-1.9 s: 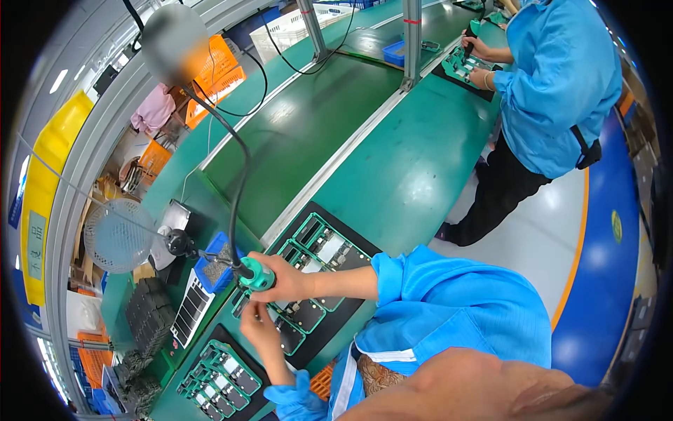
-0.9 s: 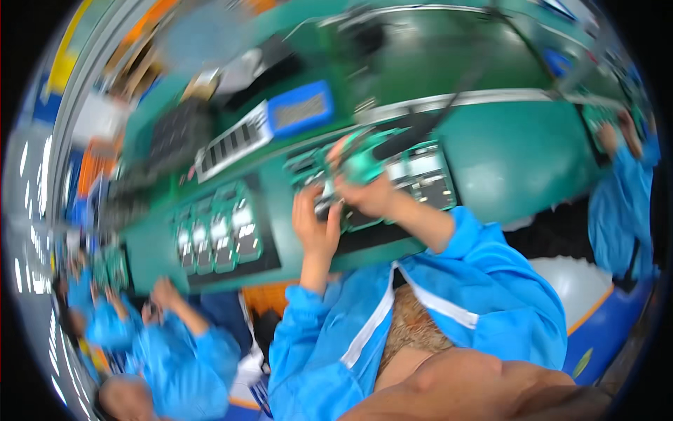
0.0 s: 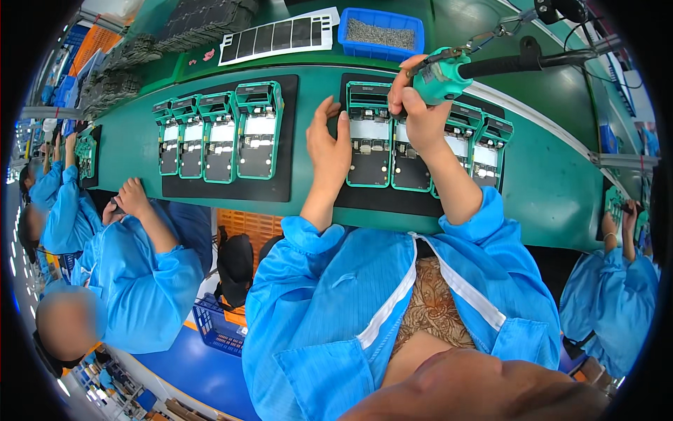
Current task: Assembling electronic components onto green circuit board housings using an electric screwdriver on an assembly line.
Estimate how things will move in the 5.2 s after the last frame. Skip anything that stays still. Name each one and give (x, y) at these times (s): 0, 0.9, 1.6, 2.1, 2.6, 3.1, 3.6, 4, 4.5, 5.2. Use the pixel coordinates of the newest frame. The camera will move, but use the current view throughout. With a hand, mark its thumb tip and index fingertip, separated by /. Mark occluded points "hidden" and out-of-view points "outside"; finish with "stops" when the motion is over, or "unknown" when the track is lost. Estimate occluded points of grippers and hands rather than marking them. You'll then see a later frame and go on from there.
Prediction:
green and black electric screwdriver: (437, 79) (427, 76) (264, 107) (207, 90) (181, 91) (203, 93) (249, 65) (276, 66) (298, 81) (302, 77)
black mat with four green housings: (423, 147) (438, 148) (432, 142) (402, 136) stops
black mat with four green housings: (223, 137) (223, 137) (223, 137) (223, 137) (223, 137) (150, 119) (207, 115) (227, 118) (235, 121) (235, 121)
left hand: (345, 116)/(331, 100) (340, 118)/(324, 103) (341, 125)/(343, 102) (281, 140)/(294, 118) (125, 117)/(125, 113) (129, 117)/(131, 116) (164, 117)/(161, 115) (178, 121)/(173, 113) (194, 45)/(197, 37) (230, 30)/(229, 28)
right hand: (402, 91)/(404, 65) (403, 90)/(422, 54) (221, 129)/(266, 61) (182, 109)/(202, 68) (171, 104)/(179, 80) (191, 103)/(198, 83) (227, 71)/(239, 56) (254, 71)/(263, 61) (275, 78)/(284, 71) (268, 78)/(292, 59)

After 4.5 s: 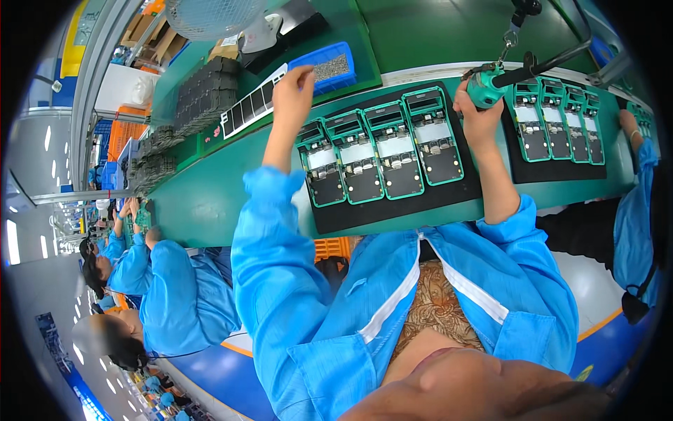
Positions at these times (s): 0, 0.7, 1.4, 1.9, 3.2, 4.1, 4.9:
green and black electric screwdriver: (484, 88) (487, 85) (495, 82) (515, 109) (483, 70) (480, 69) (476, 91)
left hand: (313, 77)/(308, 70) (332, 63)/(327, 63) (337, 62)/(337, 62) (431, 153)/(428, 149) (332, 63)/(327, 61) (327, 57)/(323, 58) (416, 146)/(412, 142)
right hand: (457, 90)/(464, 81) (453, 90)/(467, 69) (464, 86)/(474, 70) (498, 129)/(471, 88) (459, 76)/(462, 57) (451, 77)/(455, 67) (442, 113)/(433, 74)

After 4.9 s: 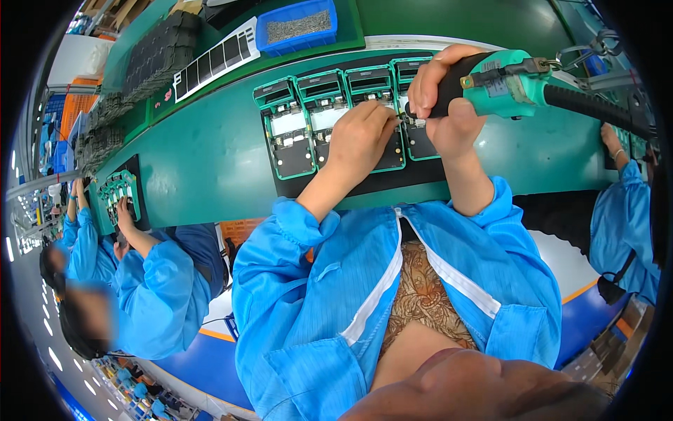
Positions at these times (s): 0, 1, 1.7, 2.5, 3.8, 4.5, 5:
green and black electric screwdriver: (492, 85) (437, 64) (433, 61) (414, 52) (372, 54) (350, 35) (30, 168)
left hand: (393, 124)/(390, 119) (310, 19)/(307, 12) (318, 23)/(312, 26) (348, 112)/(344, 104) (318, 23)/(311, 22) (283, 83)/(282, 77) (228, 154)/(211, 153)
right hand: (451, 102)/(443, 54) (391, 76)/(398, 60) (394, 74)/(397, 54) (366, 82)/(360, 37) (330, 77)/(334, 50) (309, 61)/(310, 34) (33, 224)/(73, 107)

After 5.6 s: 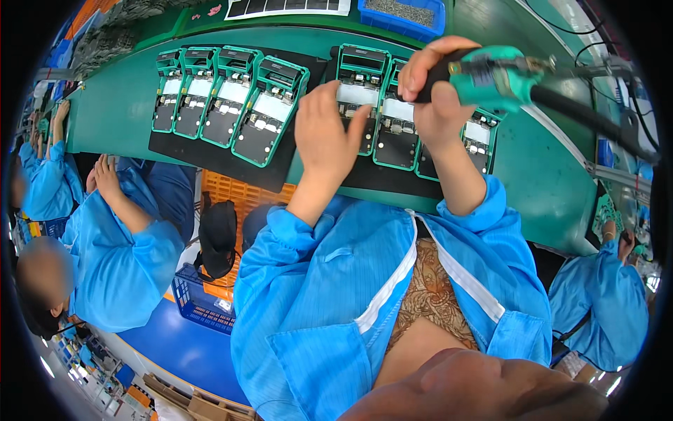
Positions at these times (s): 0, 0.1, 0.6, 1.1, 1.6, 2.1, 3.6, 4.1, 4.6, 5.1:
green and black electric screwdriver: (484, 78) (468, 60) (446, 49) (438, 52) (392, 45) (448, 93) (141, 41) (145, 40) (86, 37) (86, 41)
black mat with four green housings: (408, 122) (408, 122) (408, 122) (408, 122) (396, 125) (400, 106) (366, 103) stops
black mat with four green housings: (229, 107) (229, 107) (229, 107) (229, 107) (229, 107) (229, 107) (229, 107) (104, 96) (85, 101) (61, 109)
left hand: (365, 110)/(340, 86) (352, 110)/(324, 87) (348, 112)/(324, 88) (347, 113)/(324, 89) (345, 112)/(322, 88) (326, 103)/(320, 89) (101, 96)/(102, 101) (112, 95)/(108, 92) (85, 107)/(86, 97) (78, 43)/(81, 35)
right hand: (440, 87)/(433, 45) (422, 64)/(420, 36) (402, 55)/(403, 30) (394, 59)/(397, 37) (358, 63)/(380, 26) (406, 109)/(431, 47) (123, 62)/(139, 35) (126, 55)/(147, 26) (81, 47)/(95, 26) (83, 50)/(91, 30)

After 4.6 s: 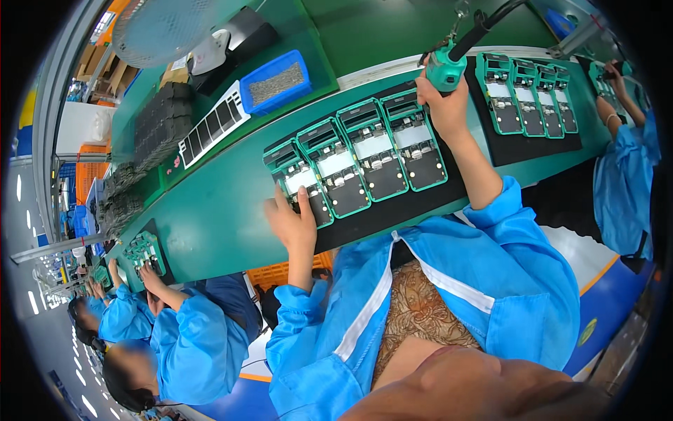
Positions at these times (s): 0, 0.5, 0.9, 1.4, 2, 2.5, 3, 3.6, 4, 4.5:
green and black electric screwdriver: (445, 69) (474, 74) (477, 74) (507, 74) (546, 105) (520, 93) (506, 68) (494, 69) (486, 67) (514, 83)
left hand: (302, 190)/(278, 186) (259, 105)/(251, 98) (281, 73)/(276, 73) (328, 64)/(322, 72) (437, 155)/(431, 151) (427, 137)/(417, 120) (281, 66)/(274, 66) (274, 63)/(270, 61) (264, 59)/(262, 55) (405, 143)/(403, 139)
right hand: (412, 80)/(423, 63) (437, 83)/(451, 65) (443, 80)/(459, 56) (466, 76)/(477, 58) (533, 134)/(491, 79) (467, 111)/(475, 72) (471, 78)/(474, 67) (458, 81)/(463, 60) (454, 79)/(455, 61) (490, 109)/(460, 55)

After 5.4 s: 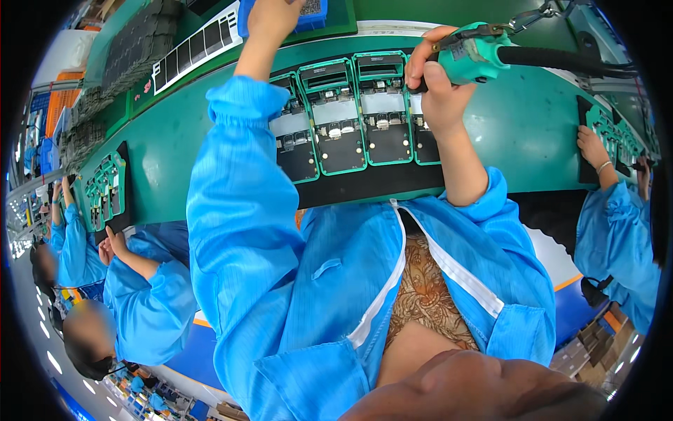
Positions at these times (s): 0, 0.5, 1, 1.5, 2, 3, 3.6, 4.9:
green and black electric screwdriver: (468, 56) (457, 51) (452, 48) (473, 83) (422, 78) (387, 51) (397, 46) (308, 58)
left hand: outside (304, 6)/(296, 8) outside (350, 113)/(349, 106) (351, 115)/(341, 110) outside/(287, 0) (299, 94)/(295, 81) (272, 128)/(249, 117)
right hand: (420, 62)/(425, 36) (413, 60)/(418, 36) (398, 62)/(408, 41) (438, 119)/(393, 36) (374, 127)/(352, 42) (335, 79)/(337, 47) (342, 73)/(345, 43) (266, 98)/(264, 62)

